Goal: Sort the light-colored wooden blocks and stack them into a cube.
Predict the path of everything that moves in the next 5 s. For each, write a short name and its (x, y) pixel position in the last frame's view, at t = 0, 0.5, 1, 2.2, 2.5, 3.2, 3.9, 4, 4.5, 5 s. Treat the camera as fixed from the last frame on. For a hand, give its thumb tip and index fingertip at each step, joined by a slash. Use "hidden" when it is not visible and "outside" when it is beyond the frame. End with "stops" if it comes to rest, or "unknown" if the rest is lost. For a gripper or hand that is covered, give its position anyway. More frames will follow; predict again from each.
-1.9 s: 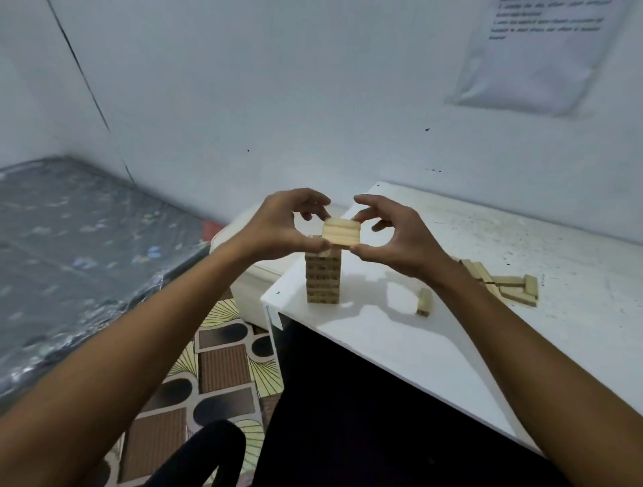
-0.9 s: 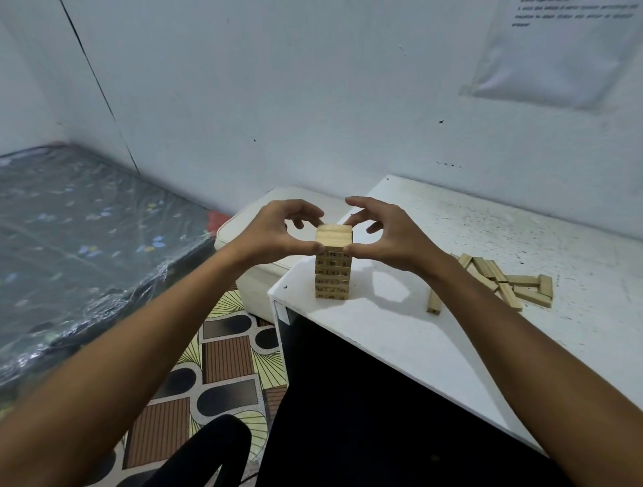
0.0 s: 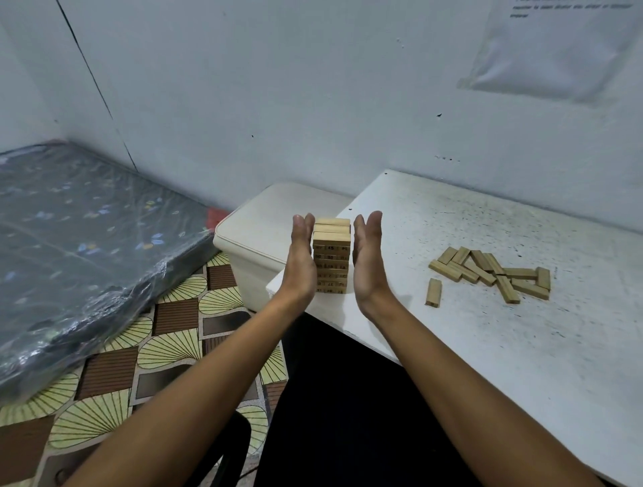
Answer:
left hand: (298, 213)/(313, 213) (301, 216)/(331, 215) (305, 215)/(334, 215) (324, 239)/(325, 217) (311, 217)/(313, 210) (308, 219)/(341, 230) (375, 192)/(359, 159) (409, 204)/(396, 167) (445, 316)/(442, 309) (470, 329)/(470, 301)
right hand: (371, 220)/(332, 228) (362, 217)/(315, 240) (354, 209)/(320, 227) (339, 245)/(353, 204) (359, 210)/(351, 211) (361, 215)/(316, 234) (416, 191)/(430, 189) (438, 197)/(450, 192) (518, 313)/(510, 286) (495, 325)/(491, 297)

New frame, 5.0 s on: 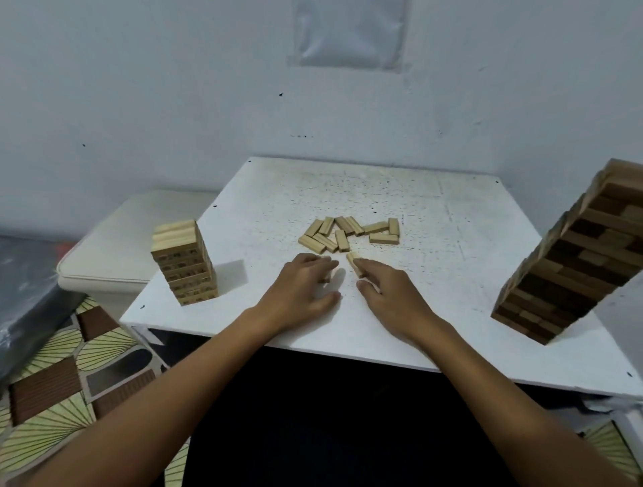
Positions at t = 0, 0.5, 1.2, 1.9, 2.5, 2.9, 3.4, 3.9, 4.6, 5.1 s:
second set of three light wooden blocks: (356, 264) (358, 270) (352, 290) (348, 298) (348, 303) (349, 303) (347, 304) (331, 286) (204, 215) (174, 227)
left hand: (338, 290)/(336, 264) (367, 286)/(361, 278) (352, 308)/(349, 290) (350, 319)/(347, 266) (350, 321)/(349, 277) (349, 323)/(346, 270) (348, 321)/(345, 270) (333, 310)/(326, 255) (212, 239)/(193, 181) (175, 246)/(159, 196)
right hand: (358, 280)/(352, 255) (375, 252)/(371, 242) (376, 288)/(357, 270) (357, 318)/(357, 257) (354, 325)/(354, 264) (352, 326)/(356, 257) (349, 325)/(349, 260) (335, 307)/(331, 244) (214, 240)/(201, 172) (182, 242)/(165, 185)

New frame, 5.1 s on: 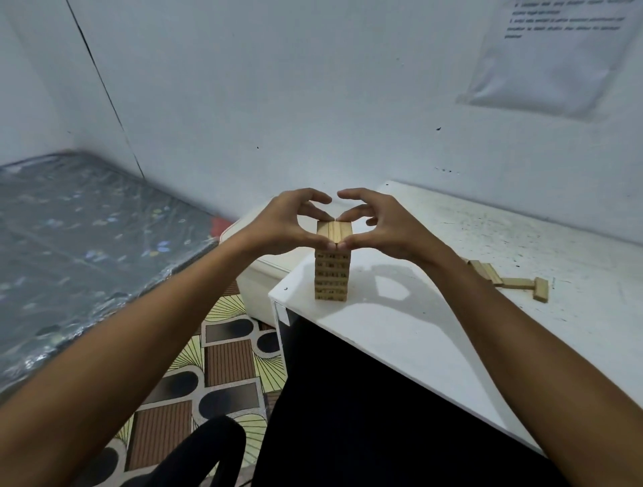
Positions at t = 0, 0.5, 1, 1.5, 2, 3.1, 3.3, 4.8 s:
third set of three light wooden blocks: (467, 285) (467, 285) (467, 285) (467, 285) (467, 285) (467, 285) (466, 285) (473, 344)
left hand: (334, 249)/(329, 204) (330, 250)/(328, 207) (334, 247)/(326, 210) (325, 239)/(328, 224) (328, 238)/(329, 224) (471, 283)/(469, 258) (470, 302)/(465, 281) (472, 362)/(465, 340)
right hand: (340, 247)/(338, 196) (337, 248)/(337, 198) (340, 233)/(340, 204) (347, 242)/(343, 222) (347, 243)/(343, 223) (504, 268)/(503, 255) (511, 303)/(506, 287) (498, 352)/(488, 323)

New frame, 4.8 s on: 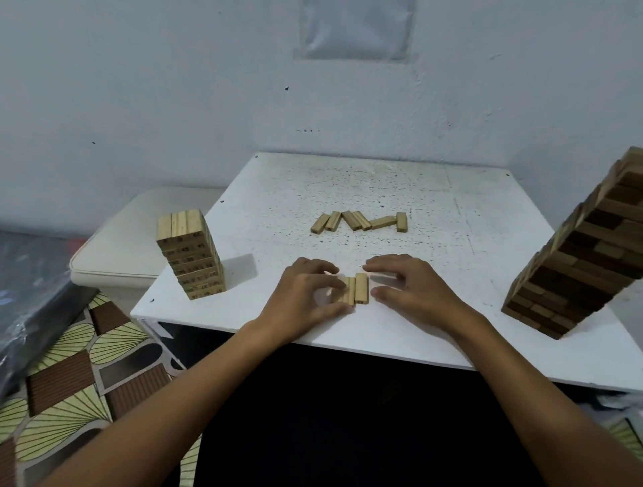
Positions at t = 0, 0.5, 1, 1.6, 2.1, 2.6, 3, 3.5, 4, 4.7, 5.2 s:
third set of three light wooden blocks: (351, 289) (353, 292) (354, 296) (354, 296) (355, 294) (355, 295) (355, 296) (354, 295) (316, 239) (174, 200) (176, 215)
left hand: (353, 306)/(345, 288) (353, 310)/(351, 287) (343, 260)/(345, 240) (323, 250)/(336, 233) (345, 308)/(347, 284) (346, 306)/(348, 290) (345, 309)/(347, 289) (346, 310)/(348, 282) (307, 254)/(305, 220) (160, 213)/(157, 180) (163, 228)/(162, 200)
right hand: (372, 289)/(360, 266) (362, 306)/(364, 298) (391, 255)/(382, 244) (392, 255)/(388, 238) (365, 310)/(360, 276) (366, 312)/(361, 281) (364, 317)/(361, 280) (366, 312)/(360, 275) (330, 258)/(324, 222) (196, 213)/(180, 176) (196, 226)/(179, 190)

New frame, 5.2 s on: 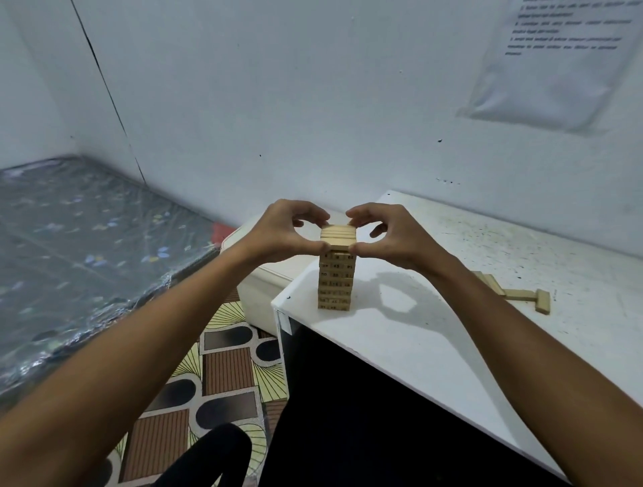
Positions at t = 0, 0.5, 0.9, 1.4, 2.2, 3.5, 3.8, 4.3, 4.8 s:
fourth set of three light wooden blocks: (519, 294) (519, 294) (519, 294) (519, 294) (519, 294) (519, 294) (513, 294) (528, 315) (502, 370)
left hand: (332, 245)/(329, 221) (332, 246)/(330, 228) (333, 250)/(330, 218) (309, 223)/(319, 221) (310, 212)/(322, 218) (490, 310)/(481, 286) (512, 316)/(502, 296) (505, 326)/(497, 325) (487, 378)/(491, 374)
right hand: (350, 249)/(346, 216) (348, 251)/(345, 216) (351, 245)/(346, 213) (380, 220)/(353, 225) (366, 219)/(317, 238) (516, 294)/(526, 278) (516, 305)/(524, 285) (535, 327)/(529, 315) (521, 383)/(502, 356)

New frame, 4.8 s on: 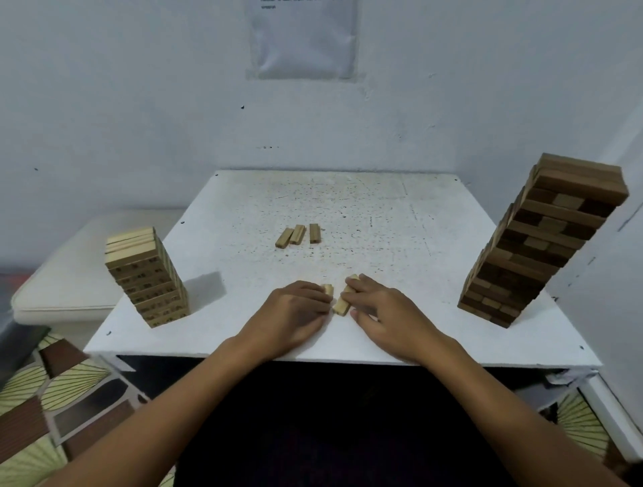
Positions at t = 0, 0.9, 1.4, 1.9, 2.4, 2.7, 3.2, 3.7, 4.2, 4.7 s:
fourth set of three light wooden blocks: (342, 301) (341, 312) (341, 313) (342, 312) (336, 300) (305, 252) (170, 218) (119, 231) (128, 238) (123, 239)
left hand: (329, 316)/(333, 310) (343, 329)/(339, 293) (343, 331)/(339, 284) (341, 331)/(326, 287) (333, 321)/(315, 278) (301, 271)/(283, 230) (177, 237)/(146, 196) (117, 251)/(90, 219) (128, 256)/(101, 225) (110, 266)/(107, 221)
right hand: (354, 305)/(338, 290) (355, 325)/(343, 292) (354, 331)/(344, 290) (348, 334)/(342, 276) (343, 319)/(332, 268) (310, 276)/(304, 218) (184, 238)/(167, 179) (130, 245)/(110, 191) (138, 251)/(120, 198) (147, 250)/(129, 196)

